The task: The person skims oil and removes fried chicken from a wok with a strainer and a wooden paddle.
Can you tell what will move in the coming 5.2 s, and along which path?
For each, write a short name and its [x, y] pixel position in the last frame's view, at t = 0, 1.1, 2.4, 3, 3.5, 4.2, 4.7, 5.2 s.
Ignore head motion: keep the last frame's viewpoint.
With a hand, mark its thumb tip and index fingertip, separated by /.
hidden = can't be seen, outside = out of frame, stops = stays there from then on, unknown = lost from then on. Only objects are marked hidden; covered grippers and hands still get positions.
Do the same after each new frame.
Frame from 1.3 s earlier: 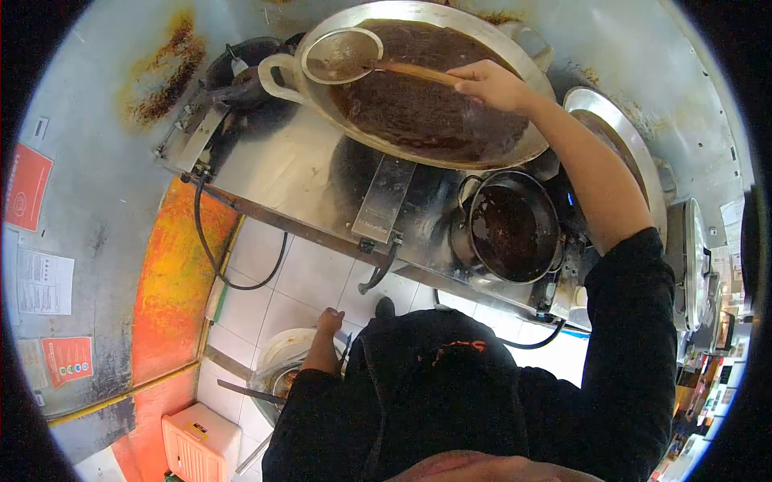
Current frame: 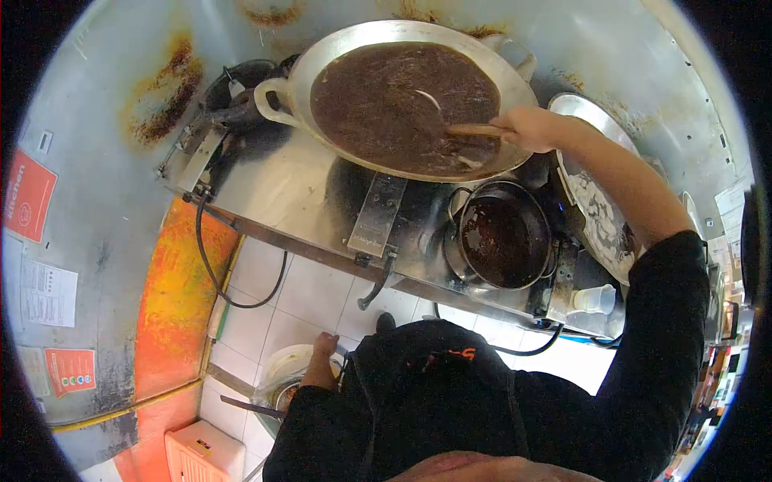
mesh strainer with wooden handle: [444, 128] [444, 53] [371, 107] [435, 144] [528, 245] [524, 251] stops
left hand: [340, 337]/[331, 338] [338, 337]/[328, 336] [336, 330]/[330, 323] [339, 272]/[335, 268] [347, 259]/[350, 258] [345, 257]/[350, 256] [343, 253]/[351, 255] [351, 262]/[349, 255]
right hand: [509, 140]/[505, 135] [516, 92]/[511, 82] [455, 132]/[442, 121] [539, 221]/[529, 198] [559, 330]/[566, 314] [557, 339]/[569, 326] [555, 339]/[567, 326] [544, 341]/[552, 331]

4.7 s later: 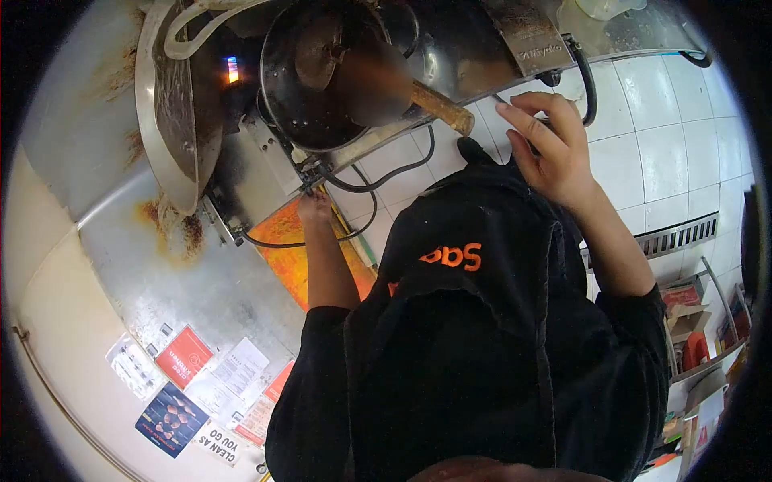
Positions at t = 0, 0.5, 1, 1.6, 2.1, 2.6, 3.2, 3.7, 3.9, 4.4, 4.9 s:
clear plastic glove: hidden hidden hidden hidden hidden [665, 393] [606, 458] [577, 475] [563, 474] [561, 476] [551, 481]
left hand: [302, 191]/[308, 185] [306, 195]/[305, 189] [369, 198]/[370, 197] [636, 295]/[640, 279] [687, 273]/[689, 266] [672, 392]/[669, 392] [610, 459]/[611, 455] [576, 479]/[578, 476] [566, 475]/[567, 474] [560, 477]/[562, 474] [550, 480]/[551, 479]
right hand: [524, 132]/[507, 107] [505, 147]/[487, 131] [568, 244]/[565, 239] [667, 315]/[664, 296] [613, 316]/[607, 316] [612, 361]/[607, 359] [601, 459]/[600, 457] [565, 477]/[566, 474] [558, 476]/[559, 474] [561, 475]/[559, 475] [549, 480]/[550, 481]

